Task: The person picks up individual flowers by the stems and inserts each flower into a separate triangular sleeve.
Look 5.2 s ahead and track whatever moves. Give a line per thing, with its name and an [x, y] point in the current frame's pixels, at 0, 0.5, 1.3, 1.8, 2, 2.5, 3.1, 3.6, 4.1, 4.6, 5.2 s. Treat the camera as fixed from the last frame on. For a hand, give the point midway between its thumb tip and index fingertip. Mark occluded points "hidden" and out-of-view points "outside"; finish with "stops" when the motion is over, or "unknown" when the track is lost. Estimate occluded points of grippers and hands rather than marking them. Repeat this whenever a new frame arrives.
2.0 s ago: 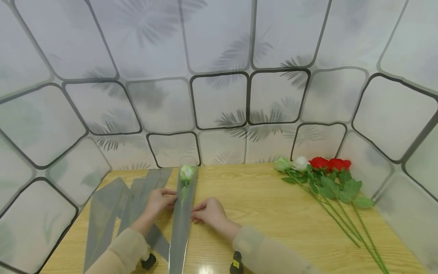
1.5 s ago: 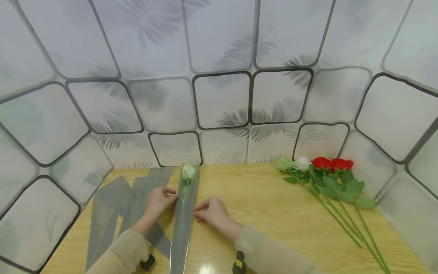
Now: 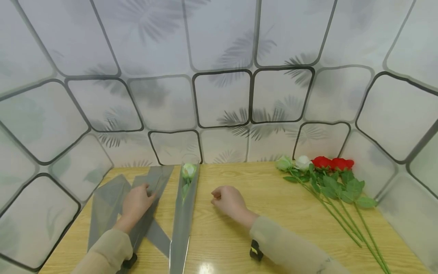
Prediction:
grey translucent triangular flower sleeve: [145, 216] [146, 214] [150, 212] [155, 213] [161, 209] [180, 191] [179, 189] [187, 194] [180, 203] [182, 204] [183, 207]
left hand: [152, 190] [150, 199] [155, 194] [166, 185] [174, 185] [192, 190] [195, 195] [208, 197] [228, 193] [230, 190] [231, 190]
right hand: [212, 198] [199, 195] [189, 198] [191, 196] [191, 192] [205, 176] [218, 177] [227, 186] [226, 195] [230, 194] [232, 195]

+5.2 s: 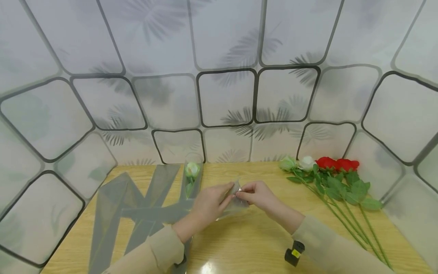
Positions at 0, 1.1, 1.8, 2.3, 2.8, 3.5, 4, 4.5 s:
grey translucent triangular flower sleeve: [188, 208] [186, 218] [197, 218] [198, 220] [198, 222] stops
left hand: [235, 190] [229, 191] [228, 193] [226, 195] [225, 198] stops
right hand: [235, 195] [236, 196] [243, 200] [245, 202] [261, 198] [287, 183] [297, 177] [298, 176]

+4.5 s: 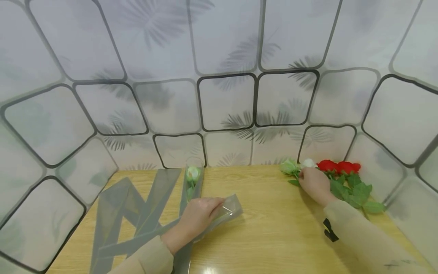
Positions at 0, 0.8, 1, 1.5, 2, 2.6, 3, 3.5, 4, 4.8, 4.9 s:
pale green rose with stem: [295, 172] [295, 174] [294, 174] [297, 175] [313, 181] [305, 170] [298, 158] [286, 150] [273, 157] [261, 168] [259, 169]
left hand: [223, 202] [222, 203] [222, 204] [222, 205] [223, 205] [222, 202] [222, 200] [222, 199] [221, 198] [222, 194] [222, 193]
right hand: [300, 179] [300, 183] [301, 180] [306, 173] [306, 166] [298, 145] [299, 131] [300, 125] [294, 133] [280, 145] [278, 147]

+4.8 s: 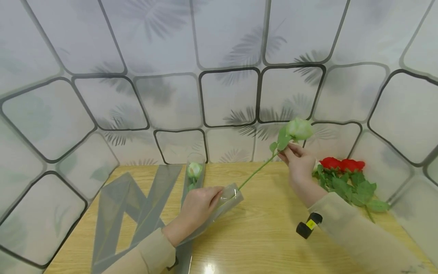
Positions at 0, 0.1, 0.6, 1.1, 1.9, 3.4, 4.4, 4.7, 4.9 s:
grey translucent triangular flower sleeve: [196, 221] [196, 220] [197, 214] [200, 211] [206, 207] [209, 196] [205, 197] stops
pale green rose with stem: [264, 165] [262, 166] [260, 169] [260, 172] [236, 190] [231, 183] stops
left hand: [223, 191] [223, 190] [224, 186] [226, 185] [233, 183] [230, 169] stops
right hand: [283, 143] [282, 144] [281, 151] [281, 157] [256, 177] [259, 163] [243, 176] stops

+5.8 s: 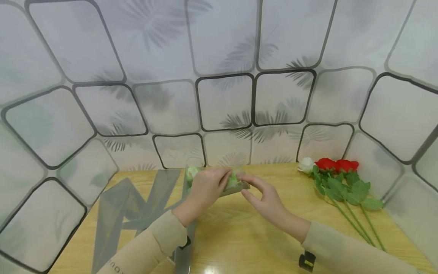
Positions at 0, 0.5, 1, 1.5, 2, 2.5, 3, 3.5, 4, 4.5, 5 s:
grey translucent triangular flower sleeve: [203, 199] [202, 198] [211, 197] [213, 198] [214, 199] [213, 202] [216, 207] [219, 208] [222, 212] [221, 213] [217, 215]
pale green rose with stem: [227, 185] [227, 184] [233, 187] [228, 189] [220, 192] [220, 193] [221, 196] [221, 195] [225, 195] [222, 198] [217, 202]
left hand: [231, 172] [232, 171] [240, 169] [235, 172] [217, 183] [212, 195] [211, 208] [216, 205] [220, 206] [217, 205] [213, 207]
right hand: [240, 184] [249, 175] [241, 183] [243, 187] [246, 189] [252, 186] [253, 182] [238, 196] [236, 197] [233, 192] [227, 194]

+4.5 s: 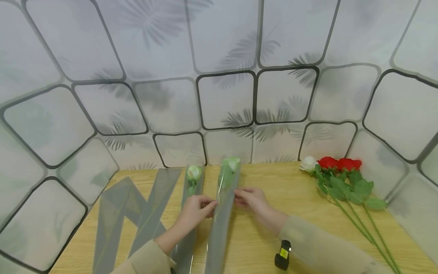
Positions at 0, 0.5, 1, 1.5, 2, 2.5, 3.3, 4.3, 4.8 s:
grey translucent triangular flower sleeve: [222, 213] [218, 215] [213, 216] stops
pale green rose with stem: [223, 198] [218, 202] [212, 204] stops
left hand: [218, 204] [214, 206] [208, 209] [206, 207] [204, 207] [203, 204] [203, 201] [187, 190] [171, 190]
right hand: [234, 192] [228, 193] [223, 197] [219, 202] [217, 198] [216, 199] [222, 200] [208, 197] [194, 194]

